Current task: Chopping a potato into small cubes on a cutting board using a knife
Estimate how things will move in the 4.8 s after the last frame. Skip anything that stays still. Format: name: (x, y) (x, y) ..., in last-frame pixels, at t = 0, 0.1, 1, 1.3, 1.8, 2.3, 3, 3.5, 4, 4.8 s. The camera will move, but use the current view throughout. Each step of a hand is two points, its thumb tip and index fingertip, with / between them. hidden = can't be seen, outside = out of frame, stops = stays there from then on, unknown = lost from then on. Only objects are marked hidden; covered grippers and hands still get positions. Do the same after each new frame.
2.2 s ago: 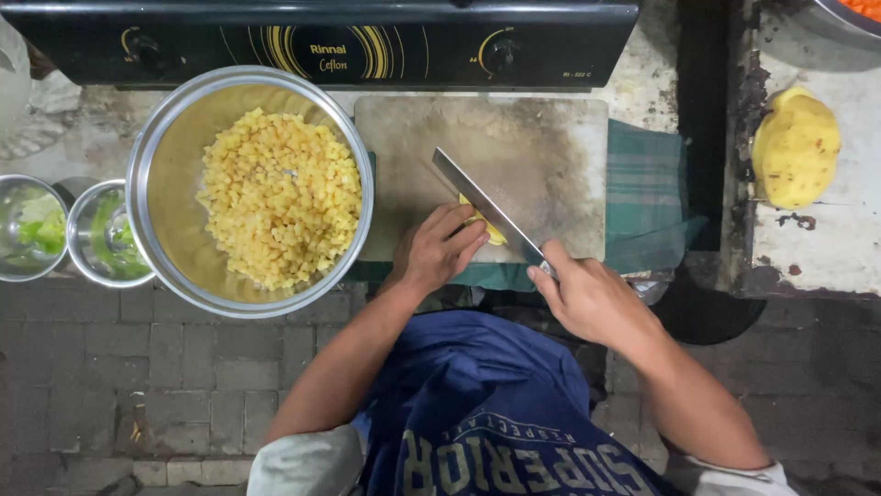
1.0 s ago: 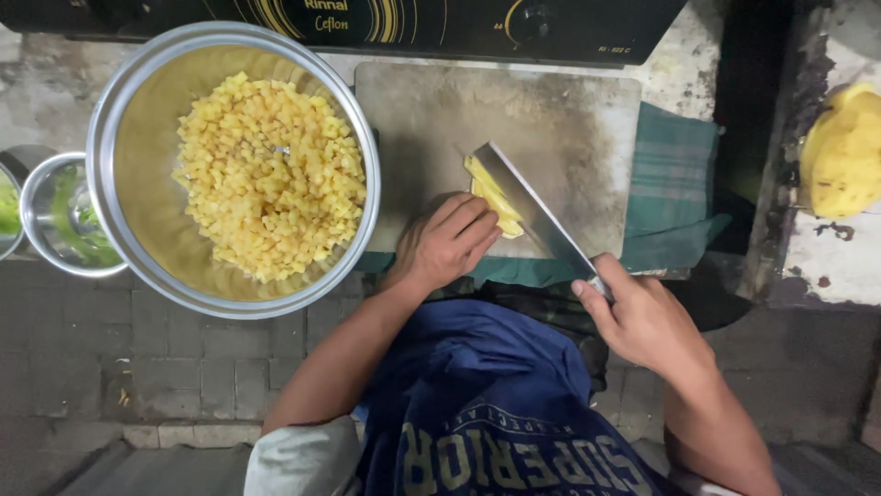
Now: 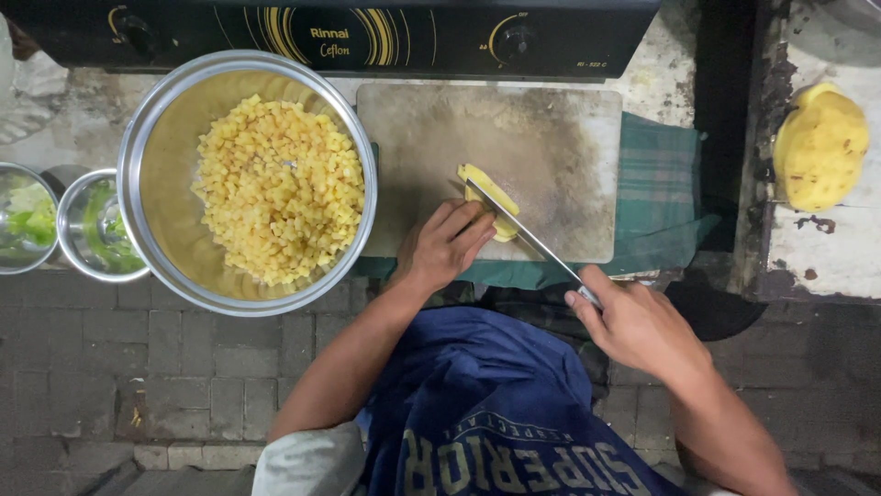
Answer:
steel kitchen cleaver: (533, 241) (535, 241) (543, 223) (520, 228) (513, 232) (534, 226) (530, 234) (527, 238) (516, 231) (511, 226)
right hand: (578, 304)/(588, 298) (577, 307)/(588, 299) (593, 297)/(602, 289) (570, 298)/(580, 290) (561, 301)/(572, 292) (577, 302)/(605, 295) (578, 303)/(587, 294) (576, 309)/(583, 302) (569, 300)/(579, 290) (561, 294)/(572, 287)

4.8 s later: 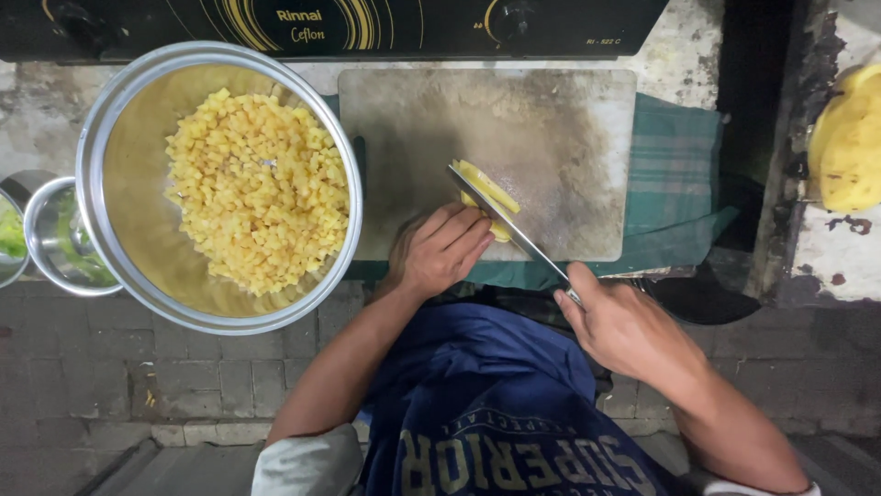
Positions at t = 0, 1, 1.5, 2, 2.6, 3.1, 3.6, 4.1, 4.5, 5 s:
steel kitchen cleaver: (512, 229) (492, 210) (499, 203) (496, 230) (487, 216) (512, 188) (590, 222) (568, 224) (557, 234) (545, 239)
sliced piece of peeled potato: (486, 200) (485, 199) (480, 216) (485, 207) (480, 199) (483, 211) (492, 222) (491, 223) (489, 235) (490, 239)
left hand: (494, 237)/(495, 222) (493, 231)/(494, 223) (493, 241)/(487, 237) (487, 241)/(485, 238) (486, 232)/(485, 228) (485, 238)/(485, 237) (484, 244)/(507, 185) (501, 244)/(495, 206) (490, 258)/(453, 206) (484, 252)/(476, 231)
right hand: (565, 303)/(577, 294) (542, 281)/(548, 270) (541, 286)/(554, 274) (542, 307)/(553, 295) (539, 286)/(547, 273) (551, 276)/(570, 271) (603, 298)/(611, 311) (596, 302)/(602, 305) (584, 314)/(587, 297) (570, 327)/(576, 314)

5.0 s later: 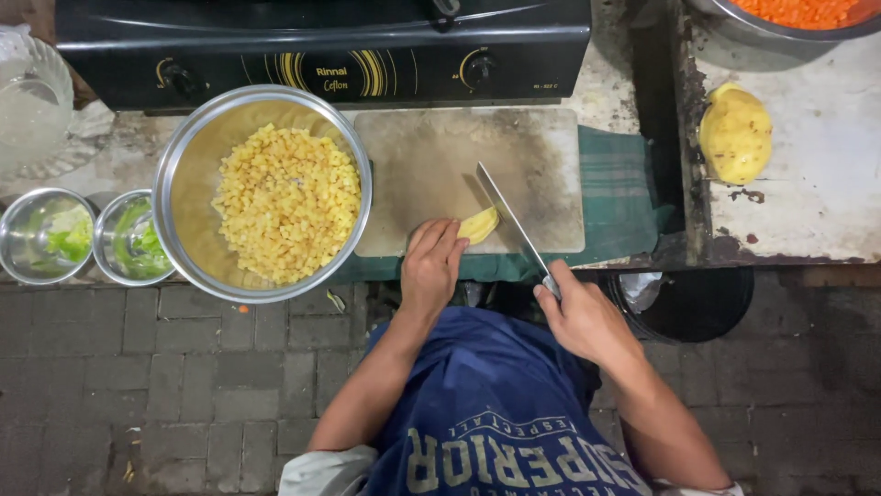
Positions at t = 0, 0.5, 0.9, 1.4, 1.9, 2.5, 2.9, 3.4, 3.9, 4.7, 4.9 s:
steel kitchen cleaver: (515, 223) (513, 224) (513, 224) (510, 227) (505, 218) (496, 214) (491, 207) (487, 190) (485, 205) (472, 185) (478, 191)
left hand: (468, 239)/(460, 221) (467, 237)/(462, 218) (475, 233)/(473, 221) (481, 234)/(478, 226) (488, 232)/(487, 220) (491, 225)/(487, 216) (487, 220)/(486, 216) (489, 225)/(484, 218) (489, 225)/(484, 220) (487, 229)/(482, 219) (491, 241)/(483, 226)
right hand: (542, 294)/(548, 287) (543, 296)/(550, 288) (543, 297)/(549, 291) (543, 299)/(550, 291) (540, 286)/(547, 276) (536, 278)/(545, 275) (527, 268)/(537, 266) (527, 258)/(537, 254) (525, 269)/(532, 264) (513, 247)/(523, 241) (519, 260)/(528, 252)

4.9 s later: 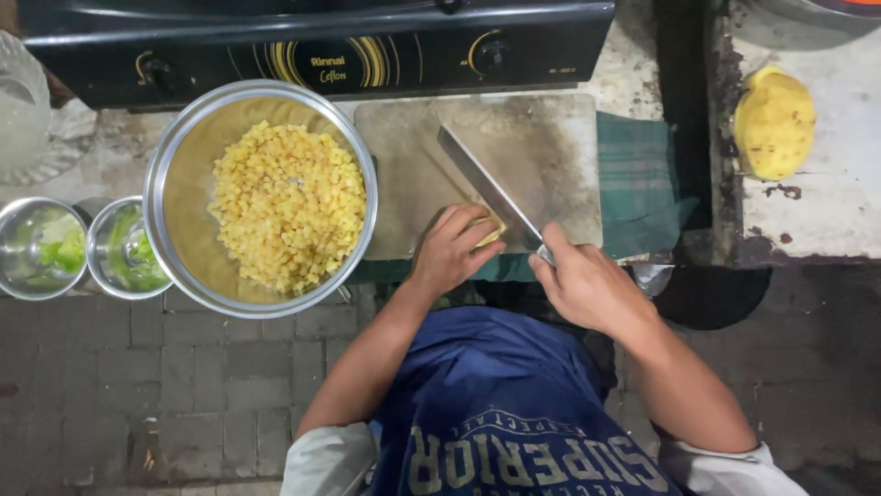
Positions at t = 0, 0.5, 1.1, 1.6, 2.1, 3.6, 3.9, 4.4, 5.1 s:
steel kitchen cleaver: (493, 190) (490, 203) (476, 194) (492, 187) (487, 206) (487, 217) (476, 209) (462, 188) (475, 208)
right hand: (538, 265)/(547, 255) (536, 271)/(544, 265) (518, 258)/(528, 254) (535, 263)/(546, 254) (532, 274)/(540, 266) (534, 285)/(542, 277) (525, 280)/(532, 273) (508, 250)/(514, 241) (524, 276)/(533, 270)

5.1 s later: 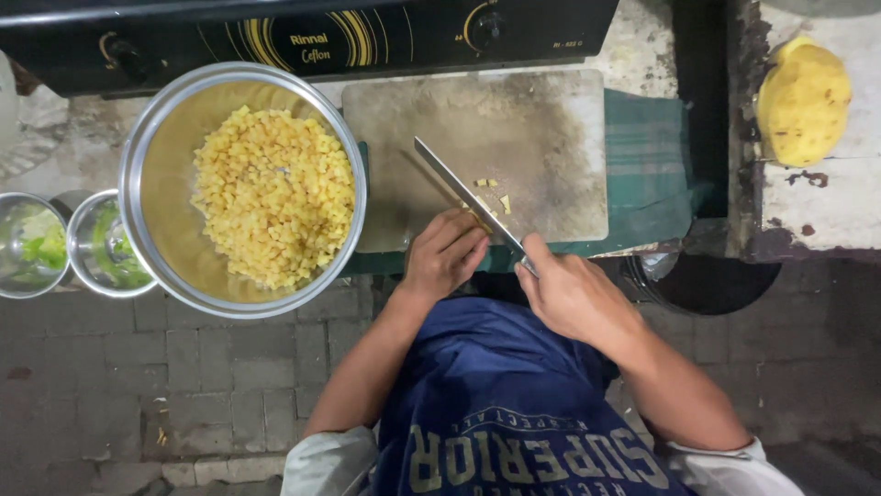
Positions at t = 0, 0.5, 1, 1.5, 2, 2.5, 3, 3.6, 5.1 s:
steel kitchen cleaver: (472, 201) (459, 191) (463, 184) (491, 163) (464, 185) (469, 183) (472, 184) (461, 188) (452, 185)
sliced piece of peeled potato: (476, 219) (480, 209) (475, 223) (477, 204) (466, 207) (465, 206) (469, 203) (466, 204) (460, 203)
left hand: (490, 237)/(485, 235) (491, 231)/(488, 228) (488, 233)/(484, 232) (489, 212)/(484, 209) (483, 215)/(480, 211) (481, 218)/(479, 210) (476, 215)/(474, 204) (476, 214)/(472, 204) (466, 214)/(468, 208)
right hand: (524, 275)/(534, 267) (510, 258)/(520, 254) (515, 248)/(522, 239) (540, 233)/(548, 223) (513, 250)/(521, 241) (522, 247)/(531, 238) (529, 259)/(538, 247) (519, 258)/(528, 252) (506, 255)/(515, 245)

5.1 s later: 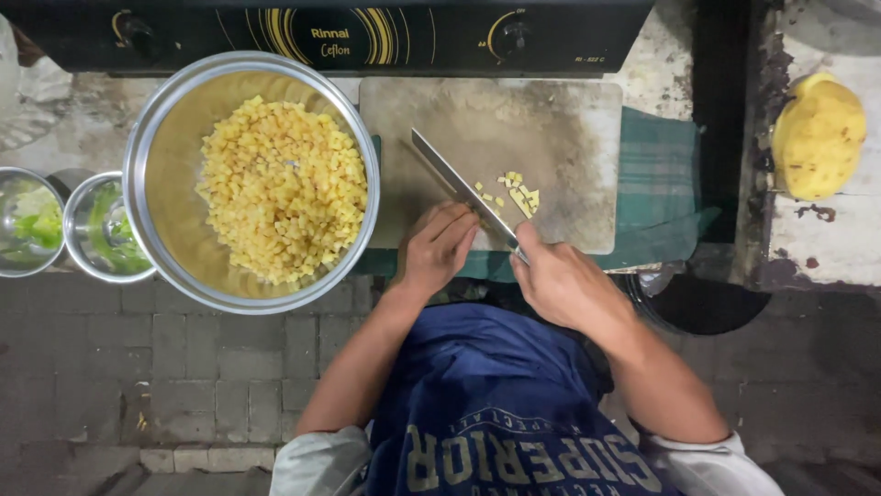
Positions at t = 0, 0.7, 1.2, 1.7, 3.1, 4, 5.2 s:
steel kitchen cleaver: (467, 193) (462, 171) (462, 195) (448, 179) (438, 175) (436, 182) (429, 174)
left hand: (479, 223)/(482, 217) (475, 228)/(476, 223) (475, 226)/(474, 224) (476, 223)/(478, 222) (465, 229)/(466, 224) (461, 226)/(459, 221) (457, 227)/(456, 222)
right hand: (517, 266)/(525, 257) (511, 252)/(520, 235) (511, 269)/(520, 257) (494, 250)/(504, 243) (487, 243)/(492, 229) (480, 252)/(492, 241) (478, 241)/(484, 227)

